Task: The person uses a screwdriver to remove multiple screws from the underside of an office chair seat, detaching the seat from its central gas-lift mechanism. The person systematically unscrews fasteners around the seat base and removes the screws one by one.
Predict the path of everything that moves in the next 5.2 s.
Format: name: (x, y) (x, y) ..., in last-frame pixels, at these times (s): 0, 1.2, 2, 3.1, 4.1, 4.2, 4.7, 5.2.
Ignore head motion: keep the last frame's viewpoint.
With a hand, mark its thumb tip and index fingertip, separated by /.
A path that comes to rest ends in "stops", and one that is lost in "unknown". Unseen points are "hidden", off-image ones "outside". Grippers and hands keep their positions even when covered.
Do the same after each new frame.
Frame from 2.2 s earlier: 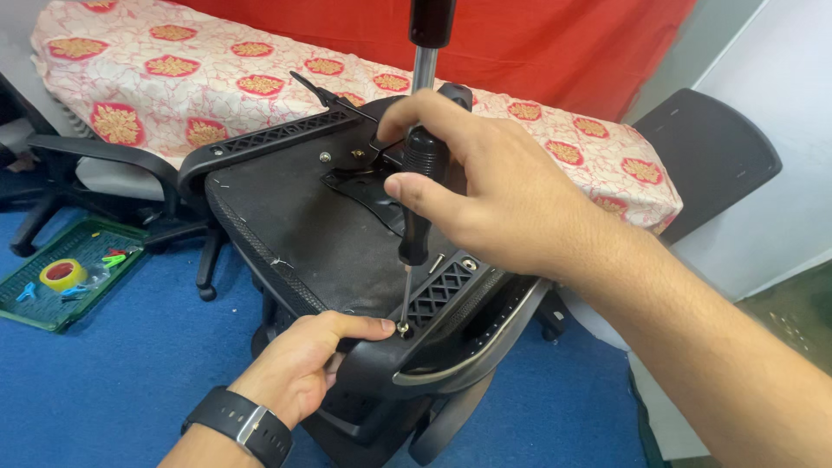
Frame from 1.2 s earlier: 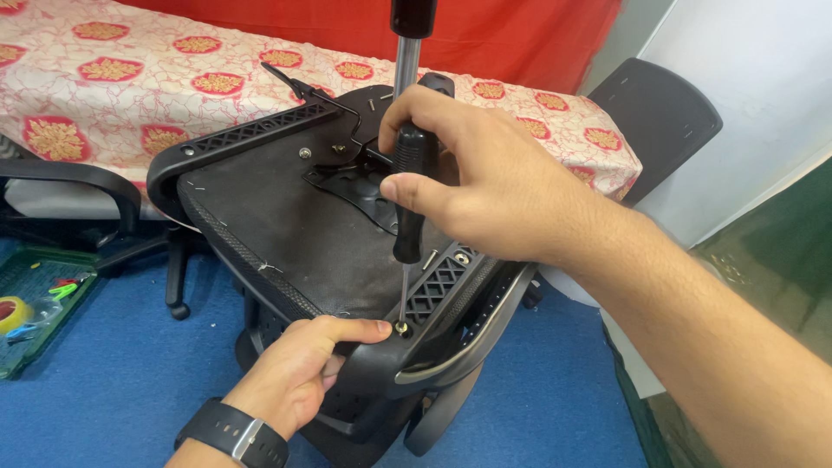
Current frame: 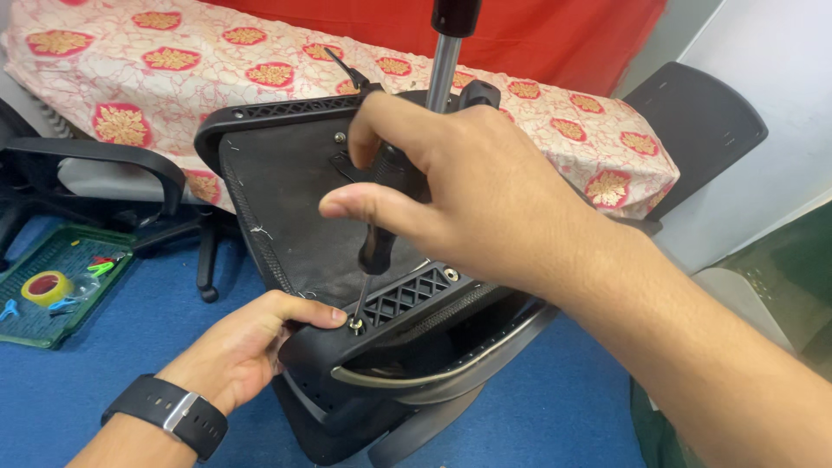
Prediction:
black-handled screwdriver: (378, 239) (339, 221) (341, 227) (157, 172) (194, 192) (157, 175) (166, 180) (147, 182)
black office chair with gas lift: (370, 214) (373, 214) (382, 211) (342, 208) (342, 201) (340, 200) stops
metal screw: (355, 324) (333, 324) (340, 317) (109, 275) (156, 279) (121, 270) (137, 274) (126, 273)
left hand: (332, 317)/(342, 308) (325, 316)/(338, 306) (307, 320)/(320, 308) (226, 285)/(247, 281) (219, 275)/(243, 268) (223, 275)/(242, 271) (220, 277)/(246, 269) (220, 271)/(241, 267)
right hand: (341, 202)/(376, 162) (320, 162)/(317, 141) (300, 190)/(323, 170) (123, 105)/(154, 81) (156, 136)/(233, 149) (128, 90)/(181, 103) (120, 106)/(202, 129) (82, 122)/(163, 121)

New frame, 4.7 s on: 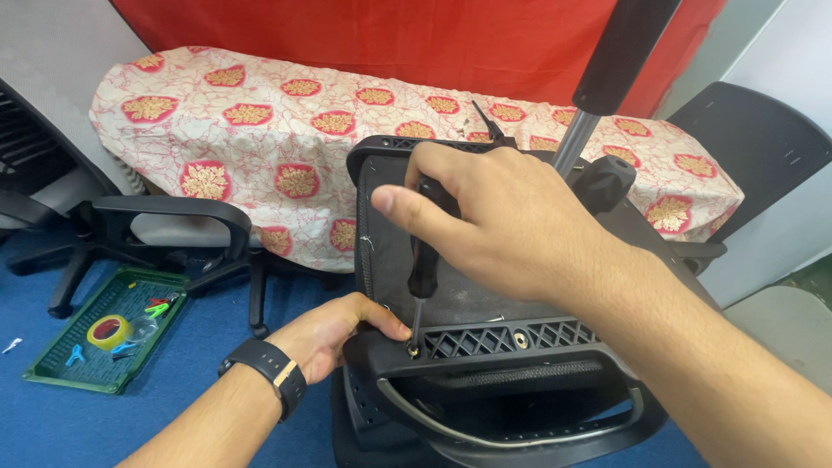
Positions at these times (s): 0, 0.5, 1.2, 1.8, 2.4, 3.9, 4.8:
black-handled screwdriver: (424, 264) (416, 268) (416, 263) (433, 267) (438, 278) (439, 283) (433, 292)
metal screw: (413, 350) (410, 350) (411, 349) (416, 350) (429, 348) (397, 360) (395, 375)
left hand: (398, 332)/(408, 321) (396, 326)/(405, 319) (402, 329)/(407, 322) (396, 329)/(407, 324) (402, 329)/(412, 337) (391, 324)/(400, 338) (395, 323)/(404, 344)
right hand: (403, 207)/(439, 214) (381, 224)/(412, 210) (395, 198)/(413, 187) (404, 217)/(459, 225) (396, 246)/(439, 224) (438, 209)/(473, 242) (419, 228)/(432, 202)

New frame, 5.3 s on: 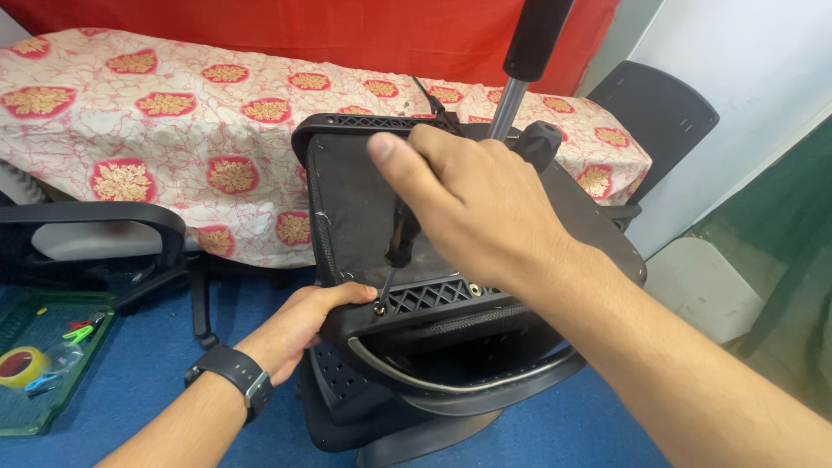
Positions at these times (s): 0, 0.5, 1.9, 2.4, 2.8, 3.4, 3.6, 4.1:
metal screw: (380, 309) (385, 309) (407, 300) (386, 302) stops
left hand: (369, 290)/(380, 314) (367, 292)/(377, 311) (375, 298)/(376, 319) (377, 291)/(355, 299) (376, 291)/(385, 309) (374, 288)/(384, 311) (373, 287)/(381, 305) (374, 287)/(378, 312)
right hand: (398, 160)/(434, 199) (399, 162)/(365, 174) (394, 210)/(398, 187) (369, 202)/(422, 191) (403, 179)/(411, 177) (392, 192)/(399, 169) (388, 193)/(421, 184) (414, 191)/(420, 176)

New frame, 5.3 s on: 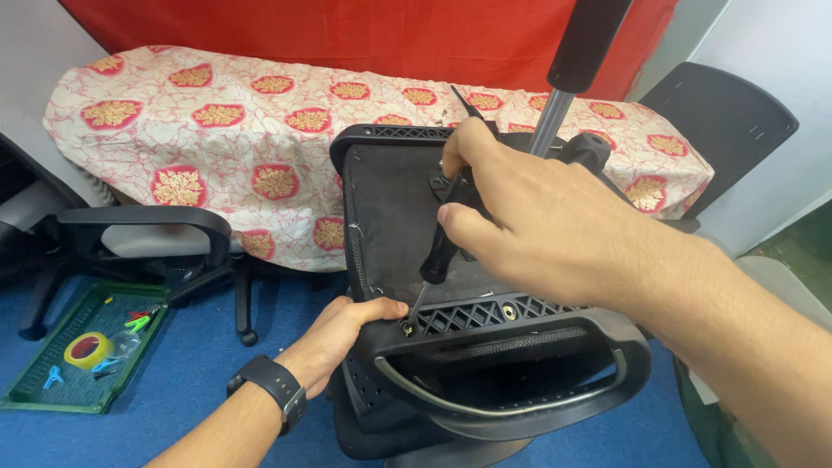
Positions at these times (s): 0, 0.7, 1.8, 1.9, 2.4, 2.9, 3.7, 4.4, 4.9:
black-handled screwdriver: (442, 252) (428, 262) (445, 265) (445, 264) (436, 271) (487, 263) (649, 381) (666, 349) (677, 339)
black office chair with gas lift: (484, 231) (484, 232) (486, 233) (486, 233) (484, 234) (479, 232) (478, 235) (500, 243) (501, 232)
metal screw: (486, 295) (486, 295) (486, 295) (486, 295) (486, 295) (486, 295) (486, 295) (558, 292) (565, 282)
left hand: (399, 305)/(404, 331) (399, 304)/(400, 323) (401, 304)/(388, 321) (401, 307)/(390, 319) (402, 307)/(403, 327) (398, 296)/(384, 316) (447, 309)/(445, 296) (496, 306)/(493, 303) (503, 301)/(487, 301)
right hand: (437, 211)/(454, 165) (427, 231)/(423, 188) (423, 222)/(479, 217) (427, 217)/(498, 222) (422, 246)/(465, 218) (503, 222)/(527, 228) (630, 291)/(633, 307) (596, 300)/(608, 313) (625, 273)/(634, 290)

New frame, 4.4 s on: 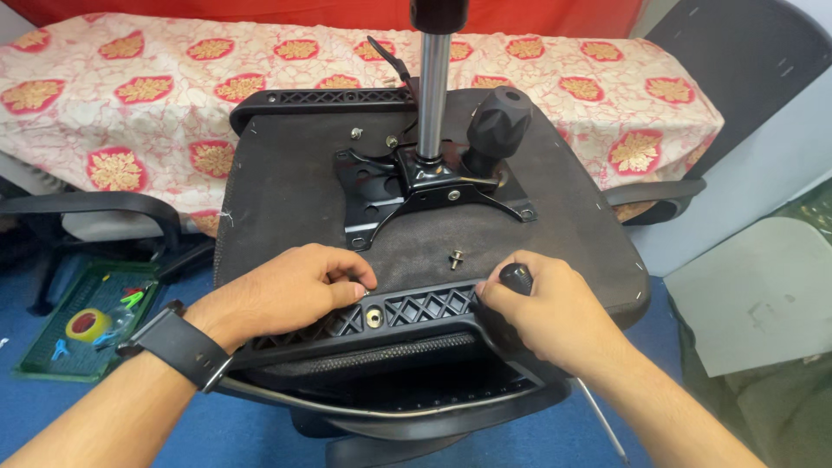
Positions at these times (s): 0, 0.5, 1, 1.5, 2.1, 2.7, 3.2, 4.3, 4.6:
black-handled screwdriver: (556, 348) (573, 337) (551, 323) (603, 324) (596, 316) (579, 317) (579, 313) (588, 305) (591, 240)
metal screw: (363, 289) (366, 277) (428, 225) (556, 263) (565, 285) (532, 288) (530, 290) (541, 300) (548, 299)
left hand: (361, 293)/(368, 289) (368, 288)/(354, 287) (430, 244)/(440, 218) (516, 273)/(518, 242) (505, 303)/(499, 254) (480, 335)/(490, 264) (477, 337)/(490, 262) (478, 323)/(496, 264) (512, 305)/(509, 281)
right hand: (481, 288)/(499, 302) (523, 254)/(533, 275) (486, 246)/(495, 266) (525, 267)/(526, 282) (538, 278)/(524, 283) (514, 282)/(507, 286) (512, 287)/(509, 291) (504, 294)/(514, 291) (559, 229)/(542, 170)

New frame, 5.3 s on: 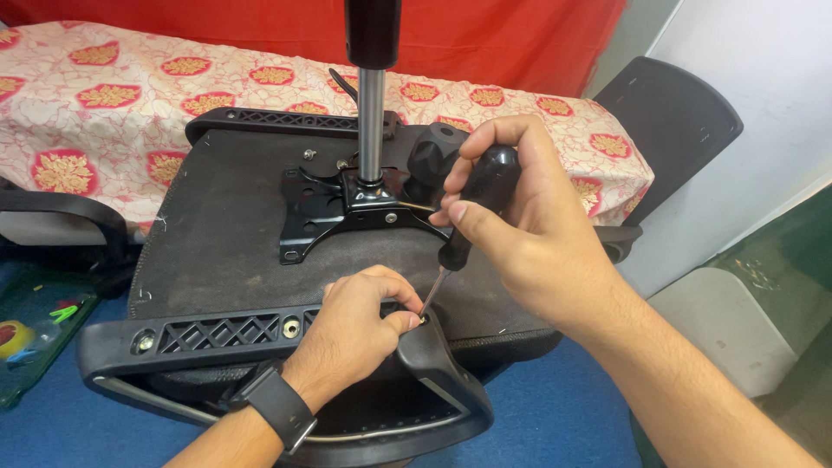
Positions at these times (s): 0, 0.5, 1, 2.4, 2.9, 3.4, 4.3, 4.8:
black-handled screwdriver: (465, 234) (456, 244) (451, 241) (451, 244) (428, 248) (442, 242) (462, 244) (459, 243)
left hand: (419, 321)/(420, 310) (427, 328)/(419, 311) (424, 324)/(419, 310) (398, 314)/(406, 309) (424, 326)/(412, 312) (426, 320)/(416, 317) (412, 330)/(421, 307) (405, 328)/(420, 304)
right hand: (452, 210)/(467, 150) (427, 221)/(457, 169) (415, 204)/(448, 174) (421, 219)/(471, 208) (420, 218)/(425, 197) (415, 200)/(475, 198) (437, 227)/(467, 201) (454, 203)/(447, 174)

